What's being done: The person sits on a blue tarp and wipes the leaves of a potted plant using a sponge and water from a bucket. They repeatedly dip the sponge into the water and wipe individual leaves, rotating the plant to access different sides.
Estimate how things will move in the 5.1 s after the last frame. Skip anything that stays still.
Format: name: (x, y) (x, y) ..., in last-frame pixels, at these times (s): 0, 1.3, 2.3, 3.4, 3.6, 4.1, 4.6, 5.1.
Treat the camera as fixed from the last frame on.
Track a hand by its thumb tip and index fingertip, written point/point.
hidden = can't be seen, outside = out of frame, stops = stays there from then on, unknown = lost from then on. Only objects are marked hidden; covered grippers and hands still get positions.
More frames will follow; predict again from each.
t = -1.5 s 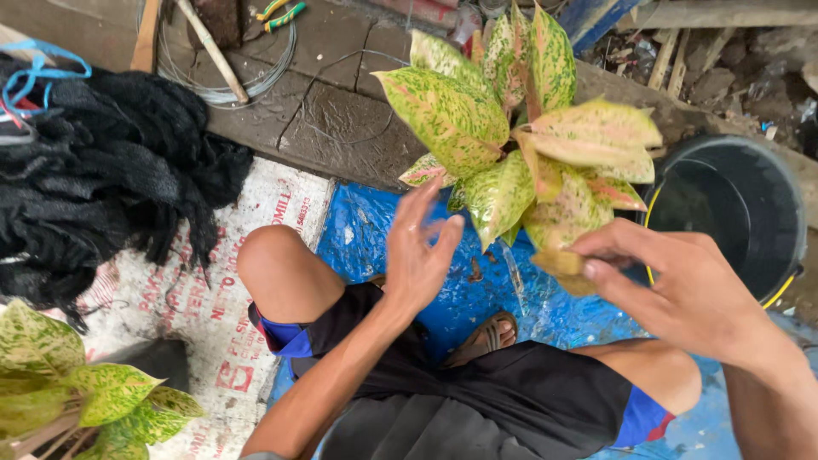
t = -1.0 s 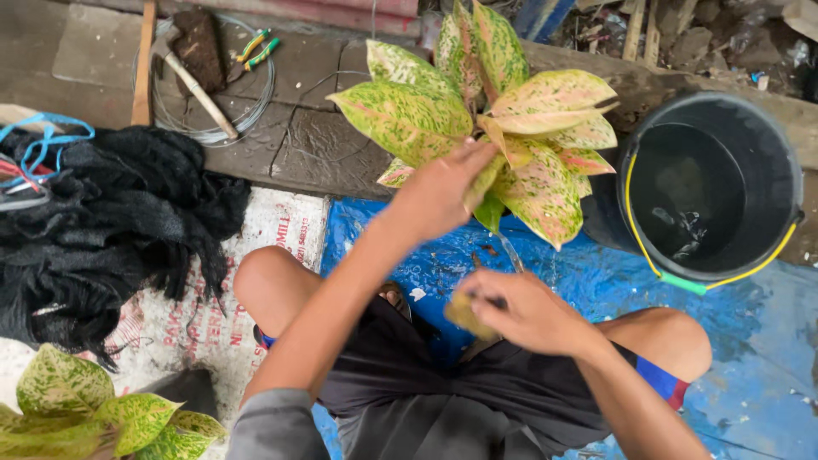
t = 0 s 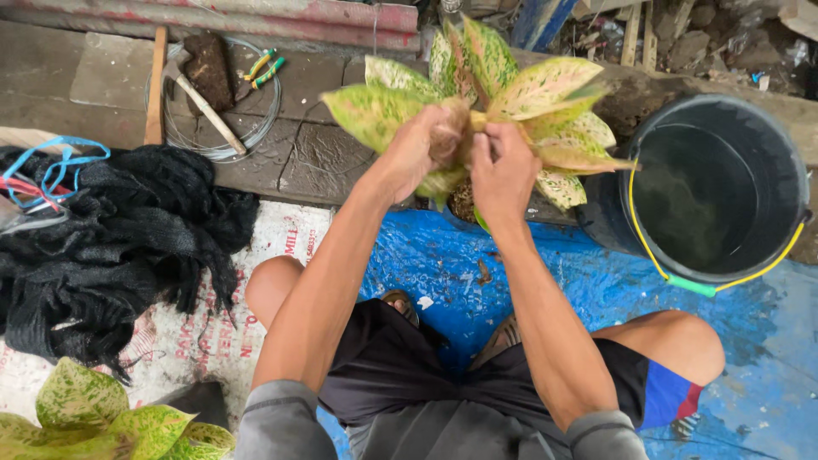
yellow-brown sponge: (477, 123) (464, 100) (727, 177) hidden hidden (599, 258) (610, 114) (470, 112)
potted plant with speckled green and pink leaves: (470, 125) (471, 140) (482, 144) (482, 136) (470, 140) (478, 135) (476, 140) (474, 144)
left hand: (440, 115)/(457, 121) (460, 150)/(439, 84) (449, 204)/(455, 179) (493, 156)/(505, 141) (465, 97)/(464, 91) (490, 143)/(505, 107) (491, 112)/(479, 102) (481, 75)/(486, 97)
right hand: (478, 136)/(483, 130) (476, 96)/(470, 89) (697, 175)/(706, 165) (516, 259)/(504, 242) (522, 261)/(511, 245) (589, 277)/(575, 251) (605, 131)/(588, 85) (482, 118)/(474, 101)

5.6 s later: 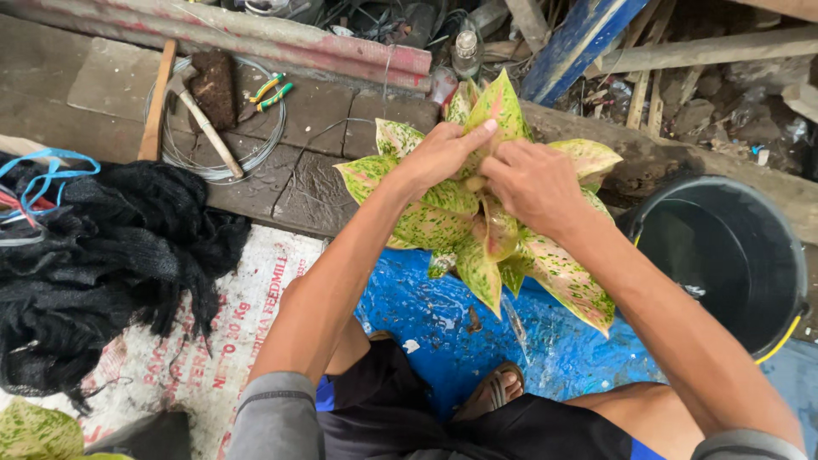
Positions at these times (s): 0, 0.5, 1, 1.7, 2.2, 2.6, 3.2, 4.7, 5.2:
yellow-brown sponge: (477, 181) (502, 141) (508, 121) hidden hidden hidden hidden (536, 126) (535, 105)
left hand: (495, 126)/(487, 160) (489, 122)/(507, 118) (514, 160)/(525, 109) (502, 170)/(505, 152) (505, 142)/(499, 123) (503, 136)/(497, 118) (479, 176)/(471, 158) (503, 162)/(495, 106) (518, 156)/(514, 135)
right hand: (490, 179)/(493, 169) (503, 143)/(516, 131) (518, 119)/(530, 94) (503, 184)/(498, 158) (504, 172)/(486, 171) (500, 210)/(483, 190) (492, 178)/(482, 160) (515, 153)/(507, 133) (544, 111)/(549, 97)

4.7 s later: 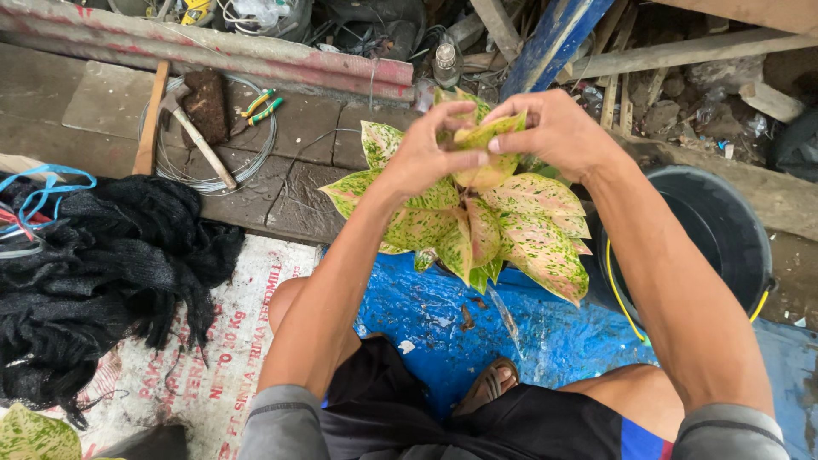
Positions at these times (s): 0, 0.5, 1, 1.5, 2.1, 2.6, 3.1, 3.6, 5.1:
yellow-brown sponge: (511, 124) (508, 104) (503, 155) (491, 156) (494, 107) (582, 55) (663, 222) (605, 156) (669, 121)
left hand: (483, 158)/(473, 108) (497, 152)/(492, 134) (477, 130)/(465, 120) (479, 128)/(467, 119) (485, 125)/(484, 113) (489, 127)/(489, 118) (491, 114)/(491, 108) (482, 89)/(483, 98) (479, 77)/(481, 73)
right hand: (493, 149)/(485, 132) (517, 109)/(521, 96) (501, 121)/(482, 129) (484, 164)/(471, 138) (502, 121)/(494, 104) (582, 53)/(579, 37) (667, 233)/(664, 226) (604, 174)/(598, 152) (670, 119)/(685, 113)

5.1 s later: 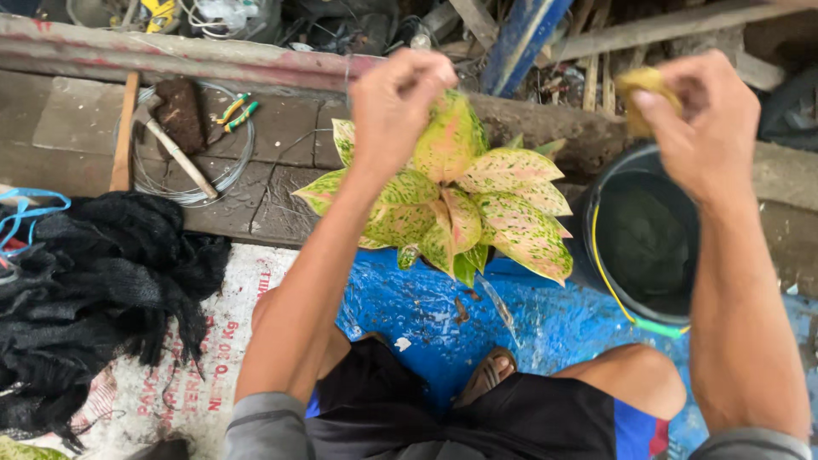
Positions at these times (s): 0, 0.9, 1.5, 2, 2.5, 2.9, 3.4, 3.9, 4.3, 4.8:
yellow-brown sponge: (645, 100) hidden hidden (578, 297) (586, 156) (556, 134) (546, 220) (591, 148) (676, 234) (543, 320)
potted plant with speckled green and pink leaves: (445, 192) (425, 195) (457, 187) (482, 183) (482, 183) (487, 178) (489, 181) (485, 182) (482, 192) (482, 192)
left hand: (447, 68)/(449, 64) (405, 268)/(402, 252) (389, 194)/(403, 186) (377, 213)/(389, 196) (491, 272)/(489, 251) (505, 189)/(492, 144) (503, 153)/(501, 146) (535, 219)/(551, 174) (459, 306)/(480, 240) (362, 216)/(376, 208)
right hand: (646, 98)/(661, 91) (494, 245)/(492, 242) (464, 287)/(463, 282) (541, 304)/(563, 292) (562, 165)/(579, 140) (531, 151)/(539, 132) (529, 218)/(545, 178) (571, 156)/(568, 136) (638, 235)/(639, 206) (519, 338)/(506, 310)

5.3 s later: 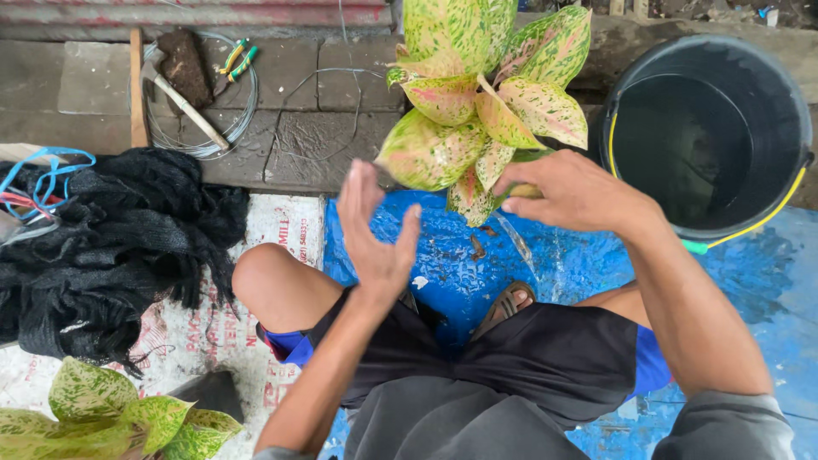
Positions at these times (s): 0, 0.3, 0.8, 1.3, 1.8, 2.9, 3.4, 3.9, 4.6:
yellow-brown sponge: (525, 192) (551, 189) (560, 211) (562, 216) (567, 212) hidden (657, 144) (566, 197) hidden
left hand: (413, 207)/(359, 170) (463, 208)/(462, 195) (483, 165)/(470, 168) (504, 149)/(480, 145) (501, 132)/(500, 126) (492, 198)/(489, 155) (485, 151)/(487, 134) (491, 177)/(488, 157) (484, 188)/(481, 163)
right hand: (507, 210)/(497, 192) (531, 206)/(521, 190) (542, 227)/(529, 207) (541, 229)/(529, 207) (547, 227)/(533, 206) (519, 163)/(518, 154) (663, 151)/(646, 140) (581, 202)/(548, 196) (495, 174)/(486, 148)

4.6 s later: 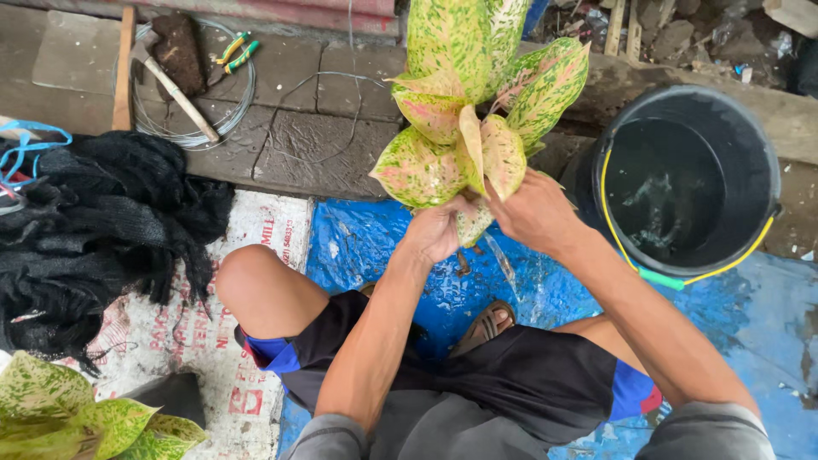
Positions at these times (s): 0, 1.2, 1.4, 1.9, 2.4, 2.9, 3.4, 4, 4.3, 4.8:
yellow-brown sponge: hidden hidden hidden hidden hidden (454, 215) (519, 184) (496, 152) (486, 138) (470, 116)
left hand: (477, 208)/(476, 182) (435, 172)/(461, 163) (441, 167)/(461, 158) (429, 165)/(470, 159) (450, 170)/(459, 157) (456, 177)/(448, 155) (473, 193)/(469, 170) (488, 170)/(486, 161) (457, 140)/(468, 142) (442, 138)/(457, 131)
right hand: (491, 195)/(485, 170) (486, 171)/(480, 157) (486, 175)/(468, 164) (483, 208)/(458, 188) (481, 231)/(465, 209) (472, 243)/(456, 226) (534, 190)/(529, 180) (519, 157)/(519, 150) (480, 152)/(482, 145) (481, 133)/(480, 116)

